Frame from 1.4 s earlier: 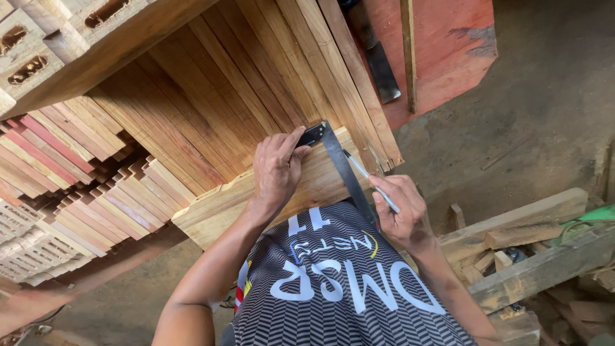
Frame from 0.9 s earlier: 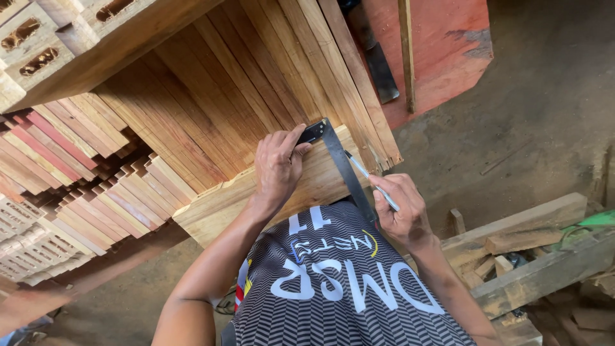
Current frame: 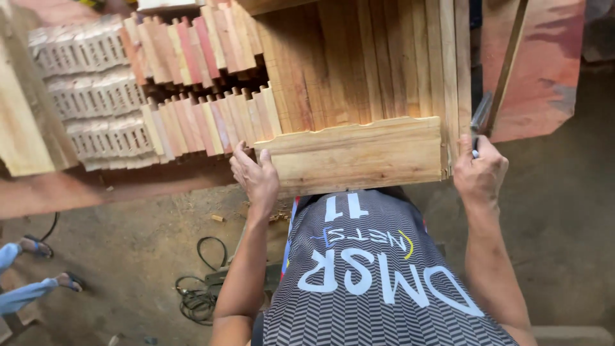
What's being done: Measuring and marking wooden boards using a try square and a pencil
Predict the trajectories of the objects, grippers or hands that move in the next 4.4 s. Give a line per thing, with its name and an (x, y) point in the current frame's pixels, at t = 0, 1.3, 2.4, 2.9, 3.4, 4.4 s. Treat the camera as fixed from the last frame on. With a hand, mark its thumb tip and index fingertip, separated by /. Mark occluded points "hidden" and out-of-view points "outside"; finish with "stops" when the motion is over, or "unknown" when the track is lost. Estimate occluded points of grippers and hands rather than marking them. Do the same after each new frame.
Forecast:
try square with black handle: (480, 115) outside (382, 109) (379, 119) (400, 125) (509, 265)
light blue marking pen: (475, 147) outside (409, 151) (407, 158) (400, 136) (495, 285)
pale mortised wooden board: (350, 156) outside (326, 10) stops
pale mortised wooden board: (21, 101) (21, 101) outside outside outside (382, 159)
left hand: (266, 150)/(247, 141) (243, 9)/outside (62, 127)/outside (34, 148)/outside (27, 209)/(5, 186) (332, 200)/(309, 144)
right hand: (466, 137)/(464, 151) outside (377, 123)/(389, 116) (374, 127)/(387, 124) (393, 140)/(399, 139) (500, 281)/(501, 269)

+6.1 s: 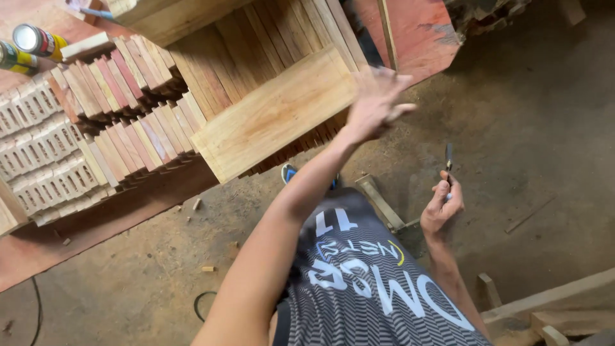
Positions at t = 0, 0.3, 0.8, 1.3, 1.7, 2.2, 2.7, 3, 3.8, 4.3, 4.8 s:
try square with black handle: (449, 163) (439, 158) (429, 138) (419, 128) (435, 127) (443, 118) (391, 89) (361, 91) (355, 79) stops
light blue marking pen: (449, 190) (440, 186) (428, 167) (418, 161) (434, 159) (463, 150) (543, 147) (413, 137) (391, 126) (391, 123) (393, 121)
pale mortised wooden board: (274, 113) (272, 120) (277, 112) (275, 120) (288, 148) (293, 155) (304, 165) (298, 153) (304, 144) (306, 138) (308, 136)
left hand: (401, 110)/(397, 88) (348, 98)/(334, 67) (257, 143)/(215, 115) (279, 143)/(251, 101) (283, 158)/(299, 136) (353, 149)/(315, 99) (378, 141)/(375, 117) (375, 150)/(367, 129) (362, 135)/(371, 103) (361, 132)/(372, 100) (364, 130)/(374, 98)
right hand: (448, 186)/(444, 175) (437, 175)/(434, 165) (426, 158)/(425, 147) (417, 149)/(415, 137) (435, 143)/(429, 133) (446, 128)/(431, 129) (529, 129)/(497, 132) (388, 129)/(382, 133) (368, 109)/(364, 117) stops

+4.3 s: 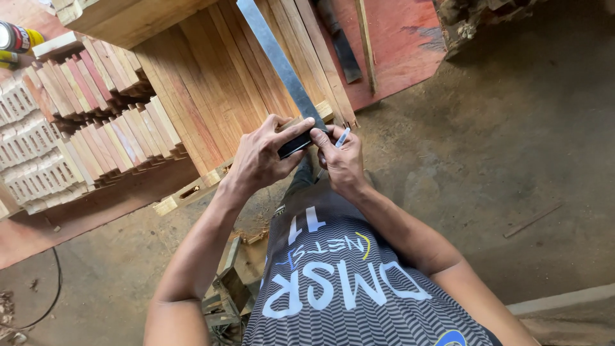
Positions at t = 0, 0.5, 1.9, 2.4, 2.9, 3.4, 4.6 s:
try square with black handle: (298, 94) (299, 94) (296, 97) (297, 100) (297, 101) (297, 101) (410, 105)
light blue marking pen: (338, 144) (339, 143) (334, 128) (334, 137) (340, 137) (349, 159) (428, 167)
pale mortised wooden board: (243, 159) (244, 157) (232, 169) (232, 168) (230, 168) (229, 168) (228, 175)
left hand: (303, 153)/(312, 122) (305, 152)/(313, 121) (300, 151)/(308, 124) (300, 152)/(309, 123) (300, 152)/(309, 122) (299, 152)/(309, 122) (232, 172)/(235, 170)
right hand: (313, 130)/(311, 134) (315, 129)/(312, 135) (337, 137)/(327, 122) (339, 145)/(328, 134) (344, 143)/(331, 134) (345, 157)/(341, 153) (420, 143)/(414, 168)

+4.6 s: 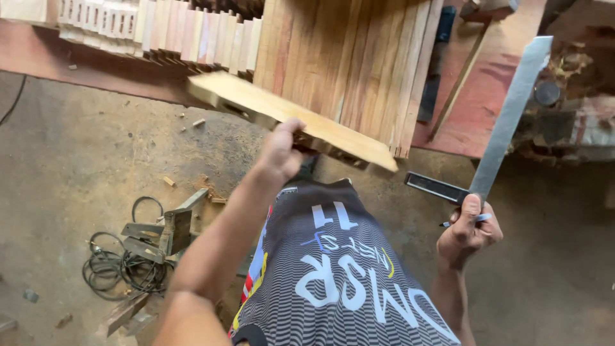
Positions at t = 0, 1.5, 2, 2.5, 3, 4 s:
try square with black handle: (488, 163) (366, 83) (384, 77) (392, 88) (399, 77) (490, 131)
light blue marking pen: (469, 220) (403, 103) (399, 129) (404, 140) (457, 105) (469, 161)
pale mortised wooden board: (293, 123) (306, 43) (318, 32) (332, 36) (336, 39) outside
left hand: (305, 122)/(300, 124) (351, 95)/(370, 67) (362, 52)/(366, 46) (371, 66)/(382, 50) (370, 69)/(383, 52) (449, 28)/outside
right hand: (475, 197)/(456, 214) (384, 89)/(384, 88) (385, 119)/(383, 123) (393, 130)/(388, 135) (453, 95)/(438, 100) (473, 144)/(454, 149)

